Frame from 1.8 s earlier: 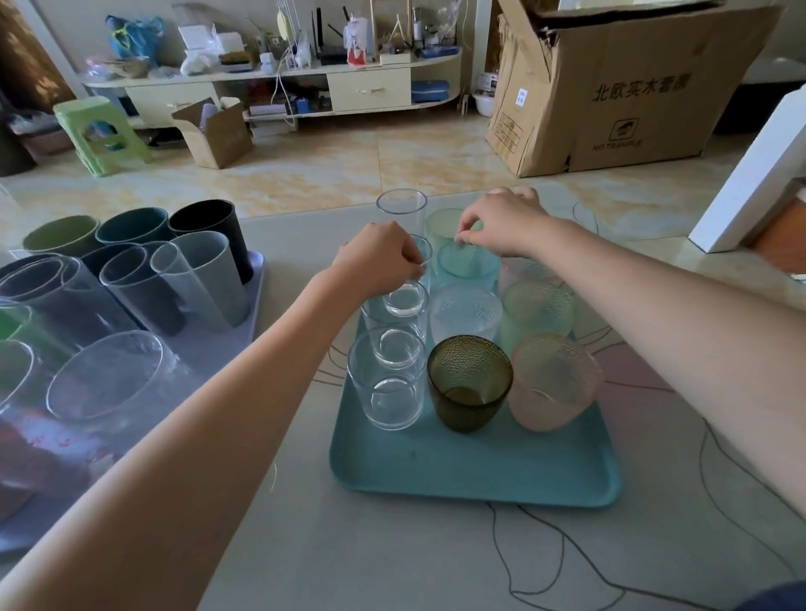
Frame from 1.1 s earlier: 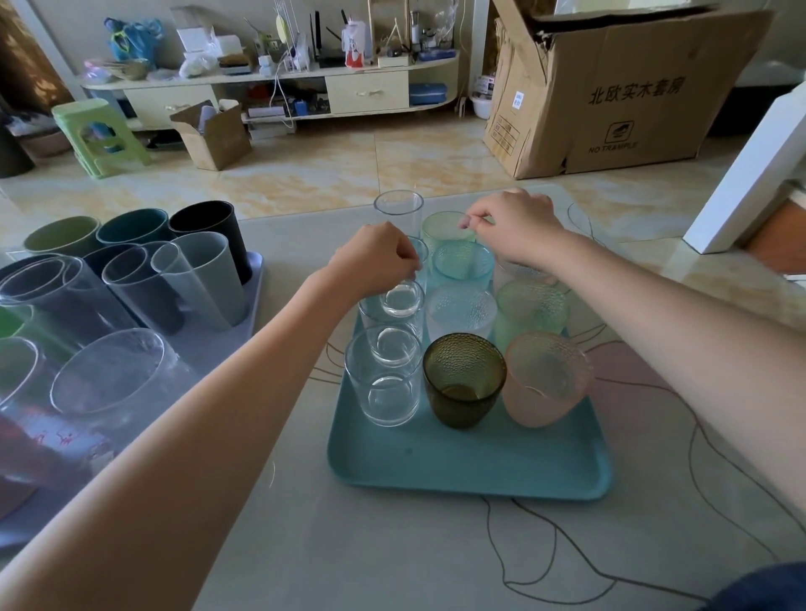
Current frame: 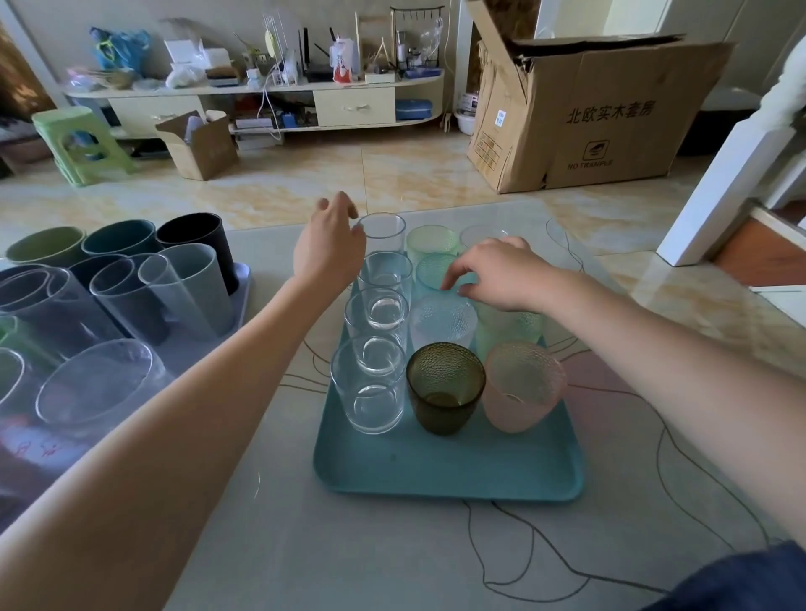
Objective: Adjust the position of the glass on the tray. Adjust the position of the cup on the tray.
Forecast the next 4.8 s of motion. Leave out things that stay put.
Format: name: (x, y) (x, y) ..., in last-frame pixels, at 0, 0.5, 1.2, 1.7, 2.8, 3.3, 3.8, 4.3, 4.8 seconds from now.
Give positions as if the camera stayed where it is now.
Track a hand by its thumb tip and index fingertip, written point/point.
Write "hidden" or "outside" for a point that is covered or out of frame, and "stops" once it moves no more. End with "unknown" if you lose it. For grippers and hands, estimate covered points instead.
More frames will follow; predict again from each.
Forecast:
teal tray: (448, 447) (448, 447) (448, 447) (448, 447) (463, 427) (492, 402) (478, 401) stops
lavender tray: (151, 372) (151, 372) (151, 372) (151, 372) (151, 372) (151, 372) (151, 372) (151, 372) (173, 445)
left hand: (356, 221)/(352, 213) (349, 273)/(353, 285) (359, 304)/(344, 319) (353, 351)/(343, 351) (345, 419)/(358, 392) (383, 401)/(396, 385) (263, 401)/(299, 375) outside outside
right hand: (451, 282)/(438, 282) (441, 272)/(439, 269) (513, 362)/(498, 334) (532, 384)/(568, 395) (588, 422)/(608, 451) (621, 389)/(616, 396) (502, 444)/(526, 483) (215, 399)/(231, 427) (226, 404)/(228, 430)

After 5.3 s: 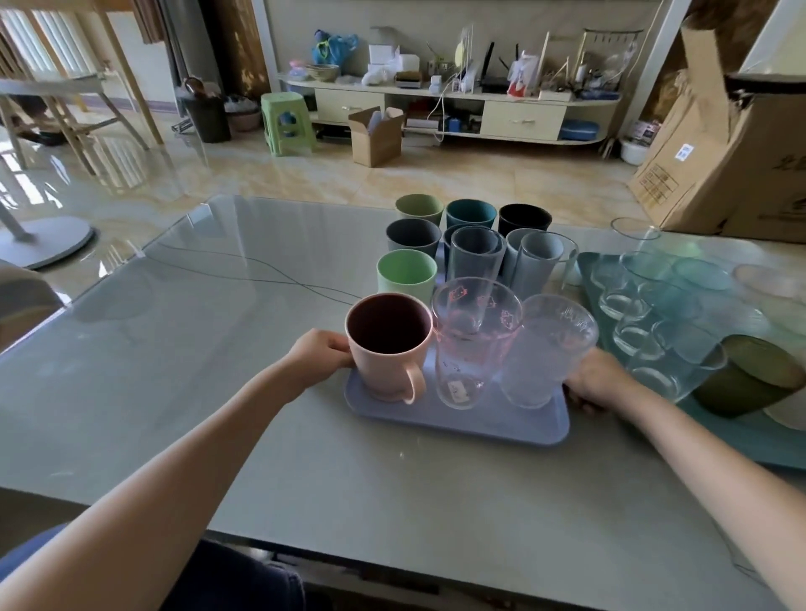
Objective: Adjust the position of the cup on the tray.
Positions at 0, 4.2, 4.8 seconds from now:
left hand: (361, 363)/(365, 364) (405, 226)/(405, 210) (399, 239)/(412, 213)
right hand: (557, 373)/(567, 389) (529, 228)/(526, 227) (526, 228)/(526, 220)

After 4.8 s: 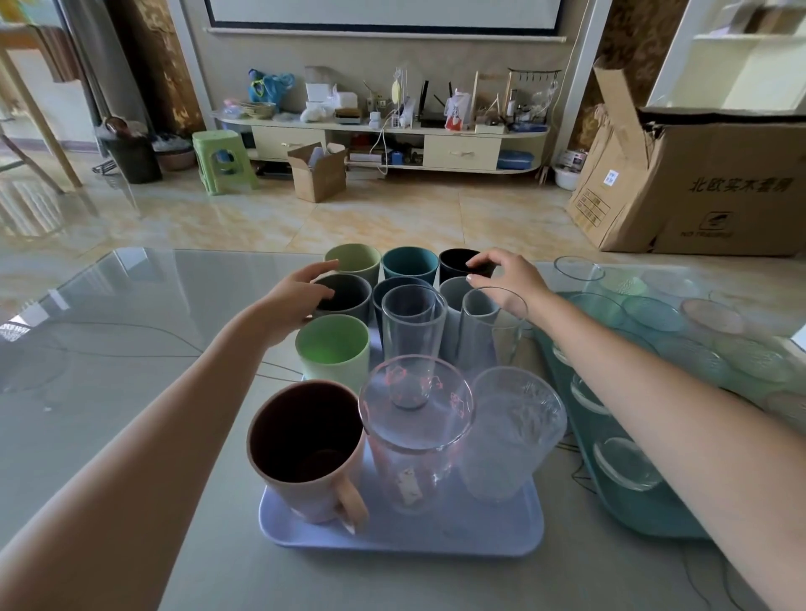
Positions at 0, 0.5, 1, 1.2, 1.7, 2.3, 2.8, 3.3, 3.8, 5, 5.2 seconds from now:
left hand: (326, 296)/(341, 265) (309, 301)/(337, 264) (311, 297)/(337, 263) (312, 296)/(337, 262) (312, 294)/(336, 262) (312, 286)/(330, 257) (314, 287)/(322, 247) (316, 286)/(324, 245) (321, 283)/(328, 245) (317, 356)/(316, 369) (318, 353)/(315, 367)
right hand: (469, 276)/(468, 266) (488, 289)/(496, 269) (508, 271)/(478, 268) (495, 275)/(479, 275) (490, 264)/(479, 251) (485, 283)/(487, 266) (418, 286)/(440, 294) (417, 267)/(443, 282) (418, 272)/(413, 276) (386, 333)/(383, 293) (388, 322)/(389, 285)

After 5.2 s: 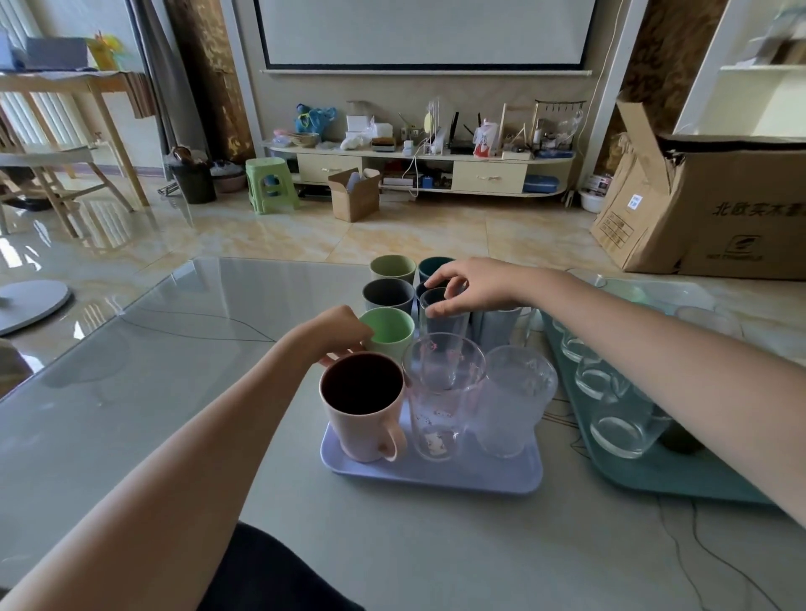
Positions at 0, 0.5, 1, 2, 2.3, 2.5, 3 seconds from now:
frosted textured tumbler: (513, 399) (513, 399) (513, 399) (514, 408) (517, 411) (507, 414) (507, 414)
left hand: (366, 335)/(364, 345) (371, 337)/(365, 351) (379, 336)/(366, 348) (342, 363)/(335, 376) (349, 362)/(325, 382) (348, 362)/(325, 382) (325, 368)/(323, 385)
right hand: (423, 308)/(423, 283) (482, 323)/(475, 291) (478, 317)/(479, 276) (499, 421)/(529, 350) (499, 419)/(536, 338) (464, 415)/(486, 331) (428, 395)/(474, 327)

